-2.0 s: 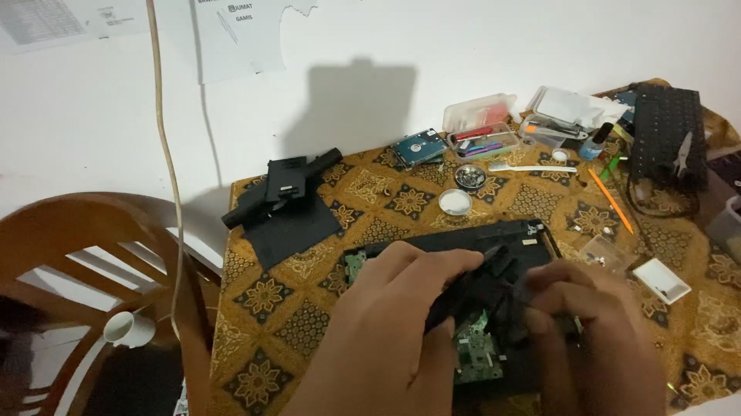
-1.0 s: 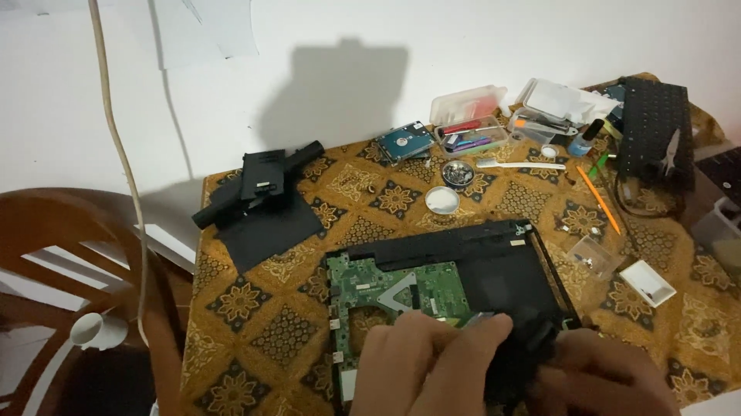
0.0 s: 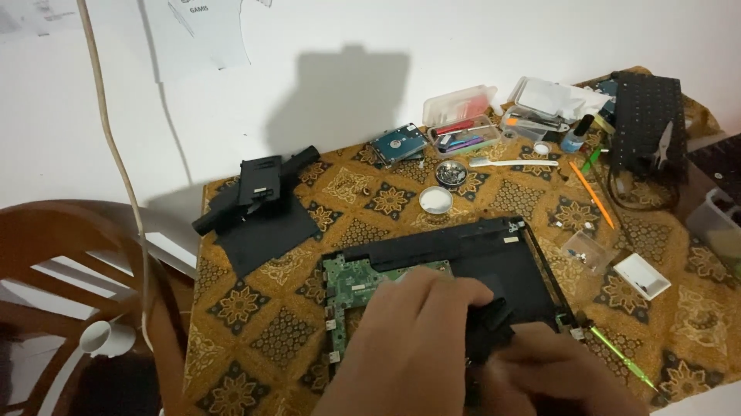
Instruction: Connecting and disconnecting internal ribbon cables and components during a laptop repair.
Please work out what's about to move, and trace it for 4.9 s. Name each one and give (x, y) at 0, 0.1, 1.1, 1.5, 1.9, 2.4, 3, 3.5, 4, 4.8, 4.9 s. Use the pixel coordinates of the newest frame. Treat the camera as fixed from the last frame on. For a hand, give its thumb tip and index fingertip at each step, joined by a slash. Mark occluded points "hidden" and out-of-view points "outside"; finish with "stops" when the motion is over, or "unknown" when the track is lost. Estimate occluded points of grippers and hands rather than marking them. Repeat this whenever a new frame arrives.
black laptop top case with metal plate and attached cables: (486, 341) (483, 335) (540, 391) outside outside outside outside outside outside outside outside
left hand: (535, 351)/(495, 291) (522, 331)/(494, 296) (540, 383)/(538, 362) outside outside outside outside outside outside outside outside
right hand: (510, 370)/(489, 354) (512, 359)/(487, 350) (575, 377)/(540, 341) outside outside outside/(587, 409) outside outside/(581, 407) outside/(589, 414) outside outside

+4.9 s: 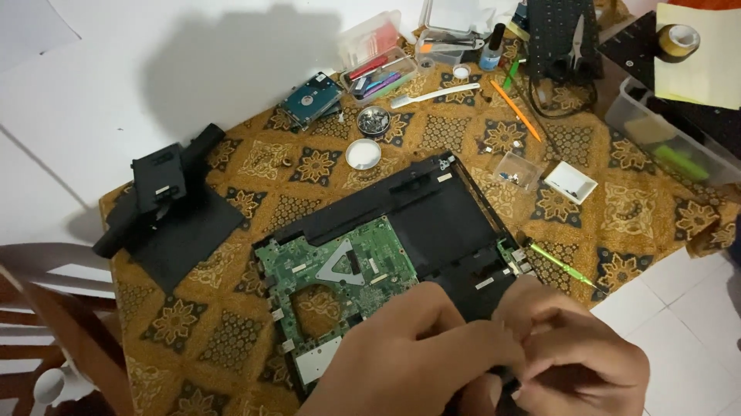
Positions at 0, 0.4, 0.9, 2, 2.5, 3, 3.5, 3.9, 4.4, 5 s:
black laptop top case with metal plate and attached cables: (507, 399) (511, 396) (521, 413) outside outside outside outside outside outside outside
left hand: (502, 389)/(524, 364) (534, 294)/(467, 369) (532, 314)/(493, 344) outside outside outside outside outside outside outside
right hand: (517, 375)/(523, 377) (511, 368)/(520, 374) (513, 366)/(512, 380) (492, 297)/(496, 273) (444, 265)/(441, 246) (317, 345)/(308, 340) (305, 343)/(300, 329) (376, 286)/(370, 262) (392, 277)/(382, 253) (376, 290)/(370, 270)

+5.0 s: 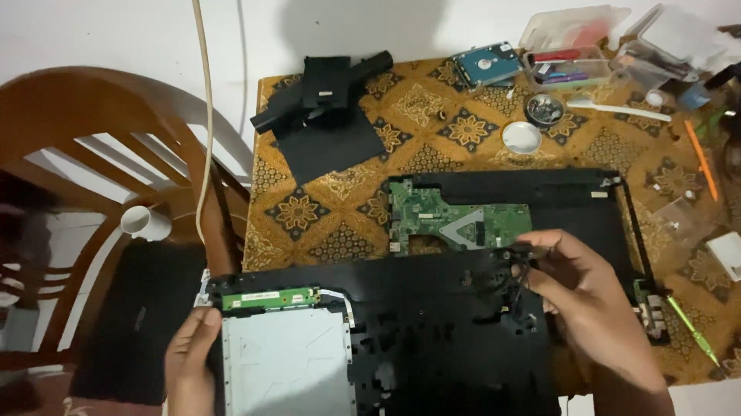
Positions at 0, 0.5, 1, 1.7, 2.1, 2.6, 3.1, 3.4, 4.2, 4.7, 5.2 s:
black laptop top case with metal plate and attached cables: (382, 344) (401, 351) (411, 358) (412, 368) (417, 370) (406, 358) (407, 362) stops
left hand: (217, 311)/(227, 321) (245, 313)/(246, 341) (256, 320)/(261, 342) (440, 300)/(441, 271) (463, 315)/(443, 320) (521, 414)/(489, 404) (544, 333)/(526, 320) (535, 321)/(523, 328) (513, 320)/(498, 313) (476, 313)/(479, 308) (464, 332)/(491, 307)
right hand: (519, 265)/(513, 245) (521, 284)/(521, 255) (531, 300)/(531, 262) (525, 303)/(529, 277) (519, 298)/(524, 268) (519, 303)/(521, 264) (530, 307)/(528, 265) (527, 312)/(532, 266) (526, 304)/(528, 265) (531, 302)/(532, 269) (529, 298)/(528, 268)

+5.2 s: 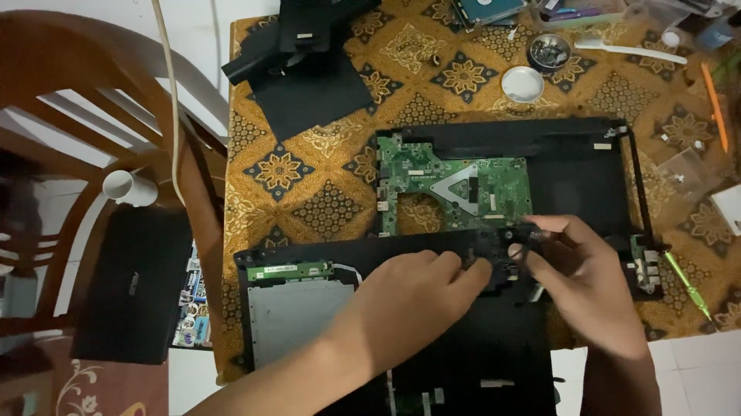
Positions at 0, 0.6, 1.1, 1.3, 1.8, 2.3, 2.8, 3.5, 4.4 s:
left hand: (452, 291)/(482, 265) (554, 345)/(549, 346) (610, 354)/(591, 338) (569, 294)/(522, 242) (524, 271)/(516, 271) (487, 199)/(483, 197) (520, 210)/(521, 260) (527, 247)/(532, 244) (497, 267)/(516, 256)
right hand: (522, 255)/(523, 225) (514, 242)/(520, 236) (517, 247)/(521, 234) (522, 247)/(522, 232) (519, 247)/(520, 231) (510, 248)/(520, 233) (511, 254)/(517, 234) (515, 253)/(517, 238) (525, 237)/(521, 239)

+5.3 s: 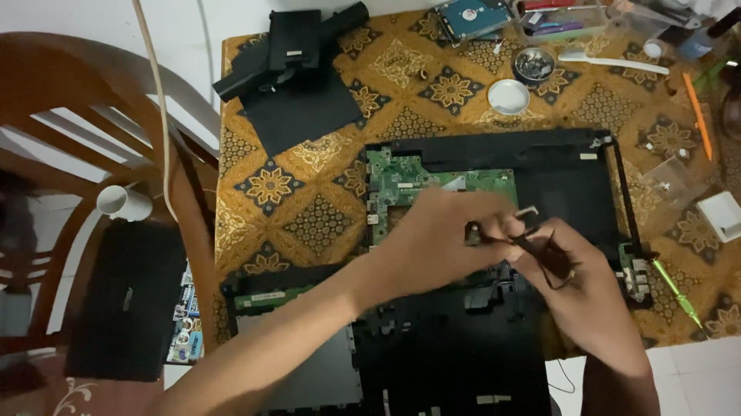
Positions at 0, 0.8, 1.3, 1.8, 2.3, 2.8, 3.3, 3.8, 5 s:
left hand: (516, 247)/(514, 233) (520, 220)/(516, 246) (513, 221)/(501, 248) (542, 274)/(569, 261) (524, 270)/(526, 264) (535, 253)/(529, 250) (512, 222)/(480, 239) (489, 289)/(509, 248) (484, 275)/(505, 277)
right hand: (511, 250)/(526, 267) (515, 252)/(513, 255) (512, 253)/(512, 258) (520, 258)/(505, 245) (516, 259)/(524, 266) (517, 254)/(519, 261) (507, 250)/(505, 253) (524, 255)/(500, 231) (524, 263)/(505, 224)

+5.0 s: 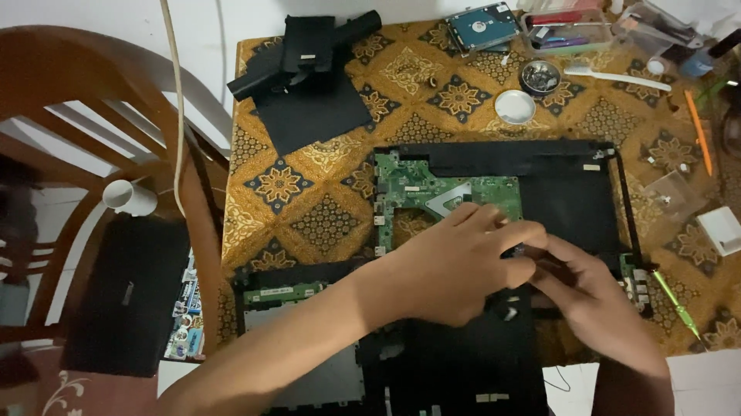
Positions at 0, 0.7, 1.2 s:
black laptop top case with metal plate and attached cables: (389, 342) (426, 332) (560, 193)
left hand: (487, 275)/(508, 278) (467, 227)/(434, 261) outside/(426, 88)
right hand: (526, 267)/(508, 229) (556, 225)/(553, 189) outside

